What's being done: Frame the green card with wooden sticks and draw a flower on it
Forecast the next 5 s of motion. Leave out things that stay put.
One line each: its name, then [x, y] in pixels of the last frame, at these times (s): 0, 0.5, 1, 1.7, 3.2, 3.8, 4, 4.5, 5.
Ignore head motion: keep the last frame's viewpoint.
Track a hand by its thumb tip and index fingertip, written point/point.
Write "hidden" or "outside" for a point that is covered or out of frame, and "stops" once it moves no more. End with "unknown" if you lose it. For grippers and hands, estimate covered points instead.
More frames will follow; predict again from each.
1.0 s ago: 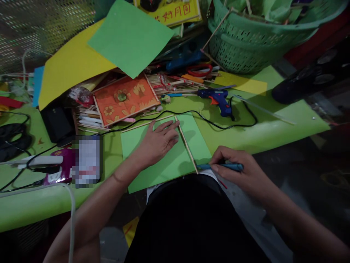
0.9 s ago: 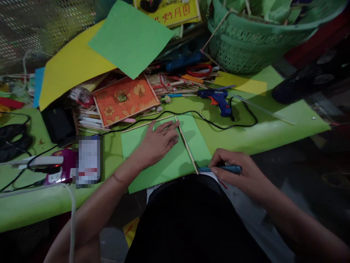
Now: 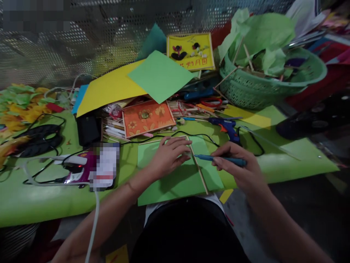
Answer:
green card with drawn lines: [178, 175] [177, 173] [177, 174] [178, 176] [173, 175] [173, 173] [165, 172] [163, 176] [161, 177]
blue pen: [221, 160] [210, 158] [203, 138] [190, 122] stops
thin wooden stick: [197, 165] [197, 166] [197, 168] [197, 168] [205, 141] [210, 157] stops
thin wooden stick: [159, 141] [160, 141] [152, 143] hidden [168, 136] hidden hidden hidden hidden
blue utility knife: [198, 94] [198, 94] [198, 94] [198, 94] [198, 94] [198, 94] [198, 94] [192, 98] [188, 107]
left hand: [190, 156]/[190, 154] [187, 159]/[189, 158] [183, 151]/[183, 143] [167, 153]/[162, 144] [164, 156]/[164, 149] [159, 151]/[159, 147] [158, 149]/[159, 146] [159, 148]/[159, 148] [160, 149]/[160, 150]
right hand: [213, 157]/[213, 158] [202, 158]/[204, 159] [199, 141]/[202, 138] [191, 123]/[189, 121] [201, 132]/[204, 135] [197, 127]/[196, 129] [207, 107]/[202, 106] [196, 104]/[196, 98] [208, 102]/[208, 98]

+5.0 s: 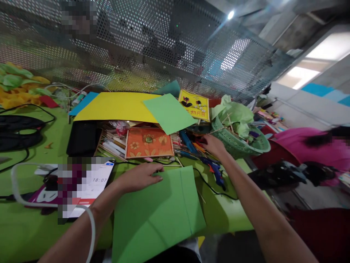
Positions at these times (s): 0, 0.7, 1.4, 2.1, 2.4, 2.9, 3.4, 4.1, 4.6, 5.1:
green card with drawn lines: [157, 210] [156, 211] [160, 204] [171, 180] [176, 180] [176, 181] [175, 182] [175, 184] stops
red-handled scissors: hidden [201, 136] [225, 139] [257, 203] [254, 209] [249, 218] [248, 218] [242, 215] [239, 212] [238, 213]
left hand: [163, 178]/[160, 178] [162, 178]/[161, 178] [161, 171]/[159, 173] [161, 156]/[156, 156] [163, 156]/[157, 156] [165, 157]/[160, 157] [163, 157]/[159, 158] [163, 157]/[159, 157] [163, 157]/[159, 158] [165, 160]/[161, 160]
right hand: [202, 144]/[202, 140] [204, 141]/[203, 139] [229, 143]/[226, 136] [263, 208]/[232, 184] unknown

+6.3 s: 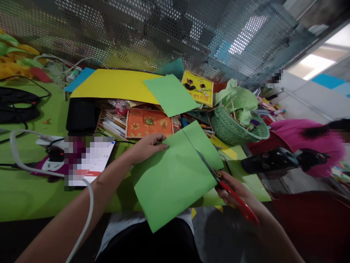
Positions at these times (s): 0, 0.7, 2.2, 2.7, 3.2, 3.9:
green card with drawn lines: [175, 174] [175, 178] [176, 186] [178, 195] [178, 195] [178, 203]
red-handled scissors: [225, 186] [223, 184] [226, 190] [222, 187] [223, 186] [216, 181]
left hand: [170, 146]/[165, 147] [170, 147]/[165, 148] [173, 151]/[174, 151] [175, 157]/[173, 156] [176, 156]/[174, 156] [177, 162]/[172, 161]
right hand: [220, 191]/[210, 179] [217, 188]/[210, 177] [214, 189]/[205, 174] [209, 183]/[203, 170] [208, 179]/[204, 173] [206, 179]/[202, 172]

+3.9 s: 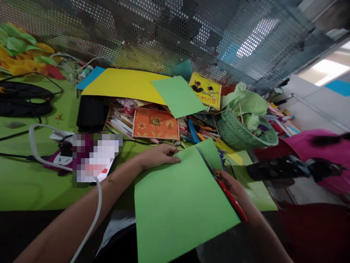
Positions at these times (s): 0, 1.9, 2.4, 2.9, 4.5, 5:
green card with drawn lines: [183, 205] [160, 119] [160, 119] hidden [177, 190] [177, 191]
red-handled scissors: [222, 186] [204, 128] [207, 133] stops
green paper strip: hidden [197, 172] [192, 169] [215, 140] [214, 126] [214, 126]
left hand: [183, 163]/[177, 163] [136, 110]/[130, 112] [136, 110]/[130, 114] unknown
right hand: [211, 182]/[207, 175] [205, 124]/[205, 119] [199, 172]/[199, 162] [222, 137]/[216, 135] [193, 165]/[189, 160] [117, 181]/[113, 183]

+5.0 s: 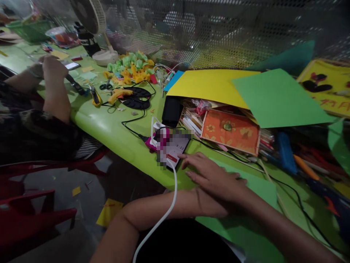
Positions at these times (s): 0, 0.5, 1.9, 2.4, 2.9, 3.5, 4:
thin wooden stick: [275, 190] [275, 190] [252, 179] [236, 170] [236, 169] [241, 171] [240, 171]
right hand: [188, 172]/[184, 172] [217, 169]/[211, 168] [293, 203]/[281, 200] [267, 184]/[257, 180] [266, 182]/[256, 179] [282, 186]/[276, 186] [275, 185]/[269, 187]

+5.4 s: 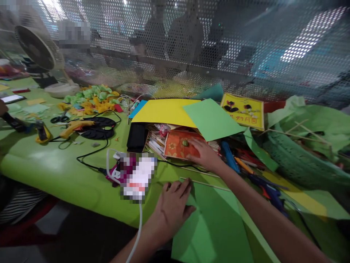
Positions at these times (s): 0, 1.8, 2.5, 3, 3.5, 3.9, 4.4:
light green paper sheet: [212, 120] [198, 118] [197, 120] [180, 143] [187, 137] [192, 141] [189, 152]
right hand: [188, 154]/[188, 140] [200, 138]/[199, 139] [206, 141]/[200, 127] [205, 156]/[190, 150] [217, 147]/[203, 142] [223, 145]/[209, 138] [191, 153]/[191, 139]

